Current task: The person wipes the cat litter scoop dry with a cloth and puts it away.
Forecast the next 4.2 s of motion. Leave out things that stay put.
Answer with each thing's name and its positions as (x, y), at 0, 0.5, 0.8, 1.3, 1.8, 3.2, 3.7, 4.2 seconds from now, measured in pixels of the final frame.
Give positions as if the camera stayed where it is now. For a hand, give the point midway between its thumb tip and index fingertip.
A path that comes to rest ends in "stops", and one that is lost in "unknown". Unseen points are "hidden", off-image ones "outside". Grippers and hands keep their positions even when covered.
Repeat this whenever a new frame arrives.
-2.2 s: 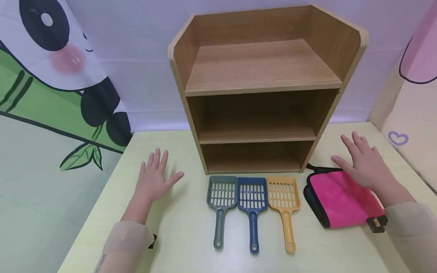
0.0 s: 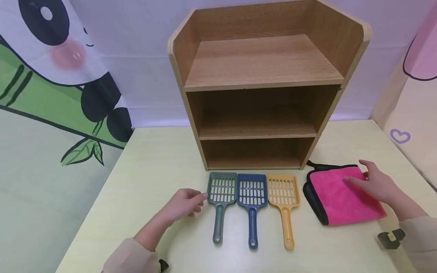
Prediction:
gray-green litter scoop: (221, 198) (221, 198) (221, 198) (215, 196) (211, 191) (267, 164) (261, 166) (264, 163)
pink cloth with black trim: (343, 195) (342, 195) (342, 196) (345, 192) (349, 187) (314, 157) (292, 168) (290, 166)
left hand: (200, 195) (212, 212) (216, 219) (203, 215) (195, 200) (242, 172) stops
right hand: (347, 169) (342, 181) (341, 183) (347, 175) (348, 167) (306, 143) (282, 153) (281, 156)

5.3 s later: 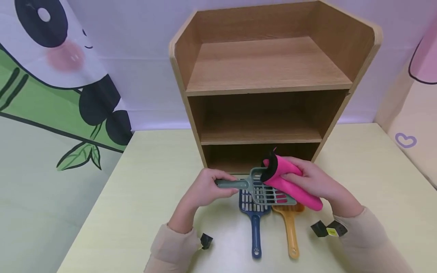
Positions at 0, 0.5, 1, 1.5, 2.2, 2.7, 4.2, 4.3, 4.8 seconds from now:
gray-green litter scoop: (258, 186) (263, 198) (269, 197) (267, 190) (266, 198) (263, 192) (265, 189) (263, 186) (263, 172)
pink cloth with black trim: (287, 178) (278, 187) (280, 179) (292, 177) (276, 179) (290, 179) (299, 189) (298, 191) (293, 182)
left hand: (231, 186) (239, 193) (242, 192) (240, 189) (239, 194) (236, 191) (240, 189) (239, 187) (241, 181)
right hand: (270, 170) (257, 181) (264, 180) (272, 174) (259, 179) (273, 177) (289, 169) (290, 170) (295, 166)

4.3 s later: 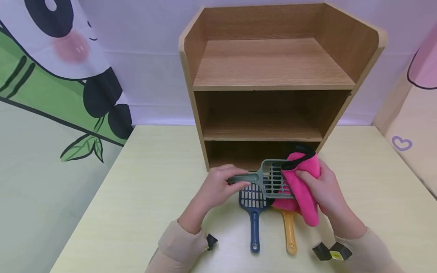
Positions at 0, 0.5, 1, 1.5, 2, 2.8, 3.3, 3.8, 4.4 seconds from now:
gray-green litter scoop: (266, 178) (267, 165) (273, 165) (275, 165) (273, 173) (275, 170) (272, 174) (274, 171) (270, 174)
pink cloth with black trim: (300, 184) (296, 174) (294, 171) (298, 170) (307, 171) (295, 179) (305, 174) (294, 178) (305, 174)
left hand: (243, 179) (245, 173) (256, 181) (256, 182) (252, 184) (257, 187) (250, 185) (255, 185) (249, 185)

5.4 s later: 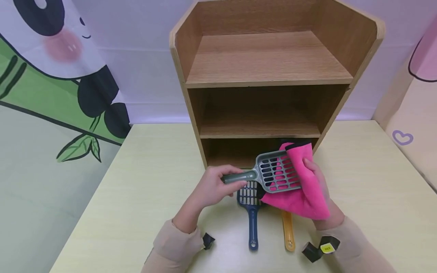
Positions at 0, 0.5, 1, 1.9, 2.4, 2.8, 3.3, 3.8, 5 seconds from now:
gray-green litter scoop: (267, 174) (264, 172) (268, 173) (259, 173) (255, 180) (253, 180) (264, 177) (253, 180) (256, 180)
pink cloth with black trim: (302, 184) (301, 177) (302, 184) (306, 169) (281, 185) (287, 181) (296, 180) (287, 182) (283, 181)
left hand: (239, 179) (237, 178) (239, 178) (234, 176) (239, 180) (246, 181) (244, 179) (247, 181) (247, 181)
right hand: (279, 156) (279, 157) (281, 158) (294, 152) (267, 176) (264, 182) (277, 176) (268, 180) (269, 177)

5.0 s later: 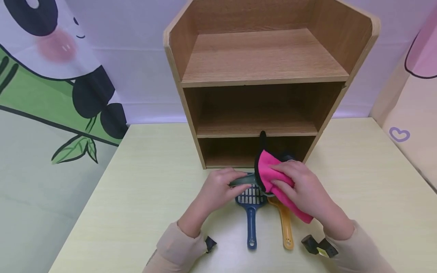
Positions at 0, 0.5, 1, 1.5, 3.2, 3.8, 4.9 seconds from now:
gray-green litter scoop: (252, 180) (260, 178) (263, 176) (257, 176) (263, 175) stops
pink cloth with black trim: (280, 181) (283, 176) (290, 173) (279, 177) hidden (293, 171) (297, 175)
left hand: (243, 181) (243, 181) (241, 179) (241, 179) (237, 178) stops
right hand: (266, 177) (272, 174) (279, 168) (267, 175) unknown

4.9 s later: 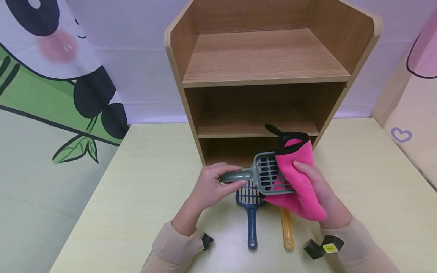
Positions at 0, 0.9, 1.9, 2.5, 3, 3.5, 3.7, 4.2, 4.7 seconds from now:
gray-green litter scoop: (264, 174) (255, 163) (235, 88) (224, 73) (214, 69) (217, 73) (218, 69) (217, 61) (215, 56)
pink cloth with black trim: (298, 175) (317, 162) (322, 163) stops
left hand: (237, 177) (225, 172) (198, 108) (192, 87) (197, 84) (214, 102) (216, 97) (216, 85) (212, 77)
right hand: (277, 159) (308, 146) stops

